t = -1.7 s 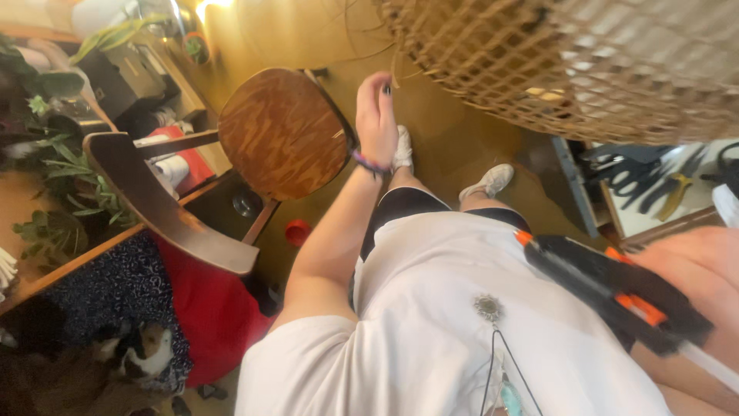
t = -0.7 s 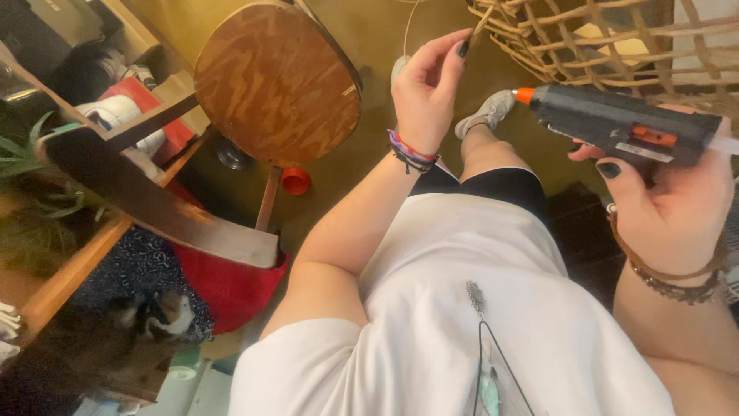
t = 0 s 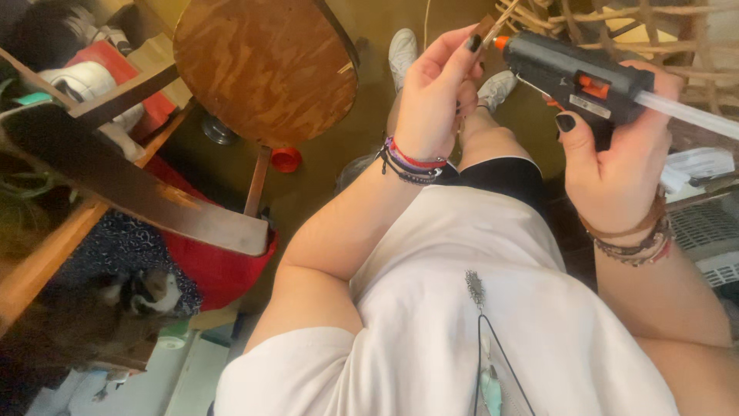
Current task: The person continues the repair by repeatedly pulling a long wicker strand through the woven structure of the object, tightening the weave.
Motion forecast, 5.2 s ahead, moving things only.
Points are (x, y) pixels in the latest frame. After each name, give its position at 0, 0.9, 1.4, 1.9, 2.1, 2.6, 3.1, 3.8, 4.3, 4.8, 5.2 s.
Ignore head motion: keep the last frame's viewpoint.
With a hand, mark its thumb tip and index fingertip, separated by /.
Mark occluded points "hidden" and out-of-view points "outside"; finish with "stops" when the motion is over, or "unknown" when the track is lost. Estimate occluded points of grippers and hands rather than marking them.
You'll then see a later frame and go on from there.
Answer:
black hot glue gun: (577, 79) (562, 66) (560, 67) (559, 63) (554, 63) (563, 66) (553, 60) (541, 60) (538, 63) (559, 60) (582, 66)
long wicker strand: (494, 30) (474, 43) (473, 45) (476, 45) (476, 45) (474, 45) (479, 43) (479, 44) (476, 48) (481, 43) (482, 40)
right hand: (573, 120)/(630, 74) (558, 106)/(645, 51) (559, 106)/(646, 55) (558, 105)/(636, 56) (554, 105)/(619, 54) (558, 109)/(651, 63) (548, 98)/(606, 55) (537, 94)/(586, 63) (531, 98)/(583, 67) (548, 95)/(607, 54) (566, 105)/(627, 64)

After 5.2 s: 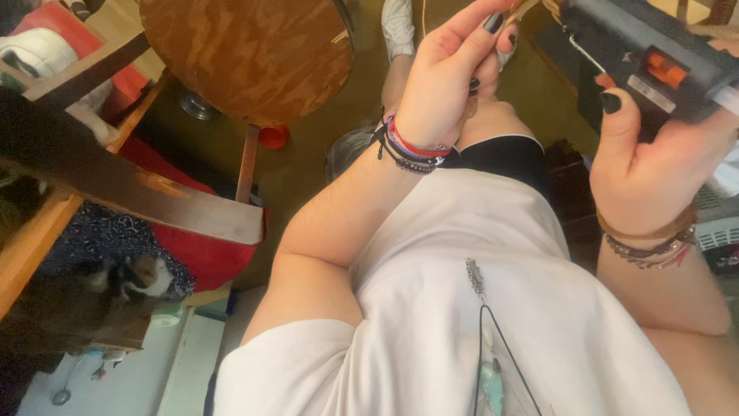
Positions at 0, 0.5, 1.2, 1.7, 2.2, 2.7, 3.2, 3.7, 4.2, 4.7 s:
black hot glue gun: (647, 52) (633, 45) (621, 127) (544, 118) (544, 122) (549, 127) (552, 120) (552, 121) (552, 124) (549, 130)
long wicker strand: (517, 14) (519, 13) (525, 20) (541, 63) (534, 75) (541, 63) (543, 67) (548, 66) (546, 67) (547, 80)
left hand: (494, 38)/(521, 8) (492, 37)/(519, 8) (511, 11)/(536, 22) (552, 31)/(563, 27) (552, 23)/(559, 22) (545, 31)/(558, 22) (547, 22)/(560, 7) (543, 23)/(536, 18) (564, 11)/(570, 59) (574, 37)/(574, 75)
right hand: (621, 98)/(702, 52) (614, 87)/(692, 43) (561, 142)/(636, 105) (523, 138)/(521, 119) (535, 135)/(527, 122) (531, 136)/(533, 123) (538, 130)/(534, 121) (537, 132)/(539, 120) (537, 136)/(538, 121) (537, 139)/(538, 127)

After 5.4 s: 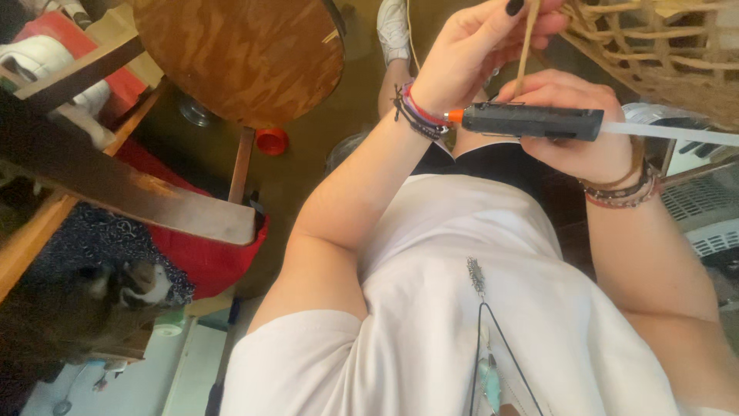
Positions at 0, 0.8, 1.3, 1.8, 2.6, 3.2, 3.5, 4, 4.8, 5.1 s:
black hot glue gun: (531, 121) (535, 123) (526, 155) (736, 347) outside outside outside stops
long wicker strand: (524, 55) (529, 59) (509, 57) hidden hidden hidden hidden hidden hidden hidden
left hand: (516, 7)/(557, 15) (526, 7)/(539, 11) (516, 51)/(533, 3) (688, 247)/(659, 240) outside outside outside unknown
right hand: (514, 132)/(509, 120) (518, 136)/(513, 122) (530, 170)/(522, 151) outside outside outside outside outside outside outside

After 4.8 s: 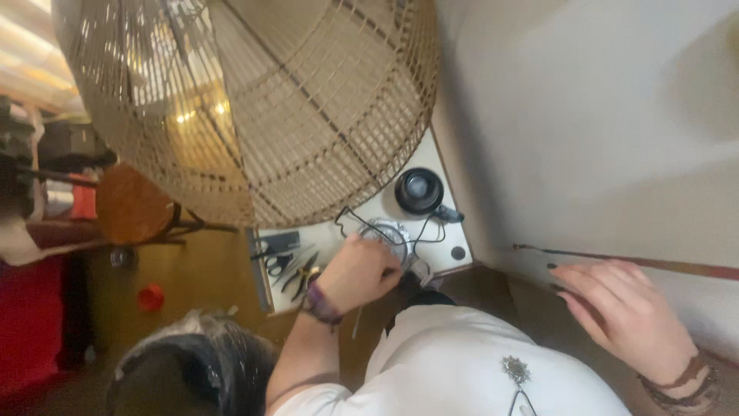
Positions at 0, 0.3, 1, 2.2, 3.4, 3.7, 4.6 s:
long wicker strand: hidden hidden hidden hidden (220, 147) (220, 147) (198, 170)
black power cord with plug: (364, 222) (350, 211) hidden hidden hidden hidden hidden
left hand: (401, 279)/(392, 286) (396, 254)/(397, 255) (227, 375)/(225, 375) (156, 145)/(177, 153) (172, 92)/(184, 107) (180, 86)/(193, 92) (160, 123)/(163, 126)
right hand: (562, 306)/(556, 283) (498, 382)/(486, 360) (254, 413)/(244, 401) (233, 238)/(247, 242) (222, 223)/(228, 219) (211, 194)/(221, 185) (177, 198)/(178, 196)

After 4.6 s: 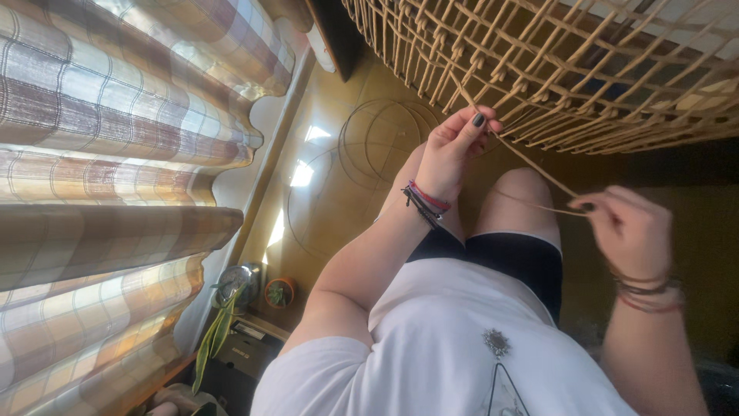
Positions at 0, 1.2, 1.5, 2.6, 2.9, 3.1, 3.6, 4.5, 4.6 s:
long wicker strand: (531, 164) (579, 237) (562, 245) (565, 265) (569, 240) (555, 277) (569, 265) (551, 254) (537, 227)
left hand: (482, 126)/(494, 122) (496, 249)/(509, 214) (445, 218)/(437, 213) (562, 283)/(587, 242) (418, 194)/(420, 196) (561, 283)/(576, 272) (515, 251)/(529, 252) (480, 243)/(497, 250) (412, 207)/(419, 212)
right hand: (598, 210)/(584, 211) (658, 292)/(663, 287) (698, 303)/(698, 297) (628, 292)/(639, 295) (737, 309)/(732, 308) (607, 287)/(619, 295) (632, 290)/(637, 288) (609, 283)/(614, 279) (676, 274)/(672, 270)

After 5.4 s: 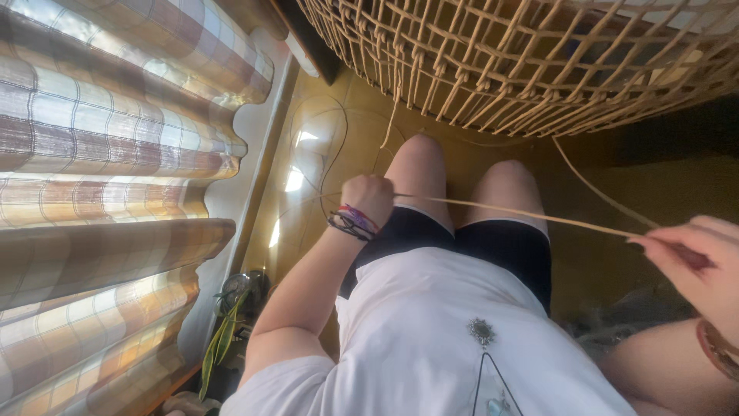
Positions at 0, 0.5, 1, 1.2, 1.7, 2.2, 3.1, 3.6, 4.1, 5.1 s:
long wicker strand: (514, 213) (503, 195) (490, 202) (502, 216) (462, 190) (423, 183) (408, 107) (379, 105) (431, 102) (468, 113)
left hand: (405, 204)/(408, 211) (418, 193)/(413, 191) (428, 202)/(432, 174) (444, 220)/(462, 220) (384, 188)/(402, 195) (380, 184)/(385, 191) (397, 113)/(403, 111) (446, 149)/(469, 138) (461, 123)/(465, 114) (458, 118)/(470, 114)
right hand: (625, 240)/(626, 235) (598, 246)/(601, 243) (561, 235)/(576, 234) (538, 235)/(554, 233) (527, 213)/(543, 212) (469, 194)/(479, 199) (435, 133)/(438, 88) (487, 169)/(481, 165) (502, 147)/(501, 134) (477, 120)/(480, 120)

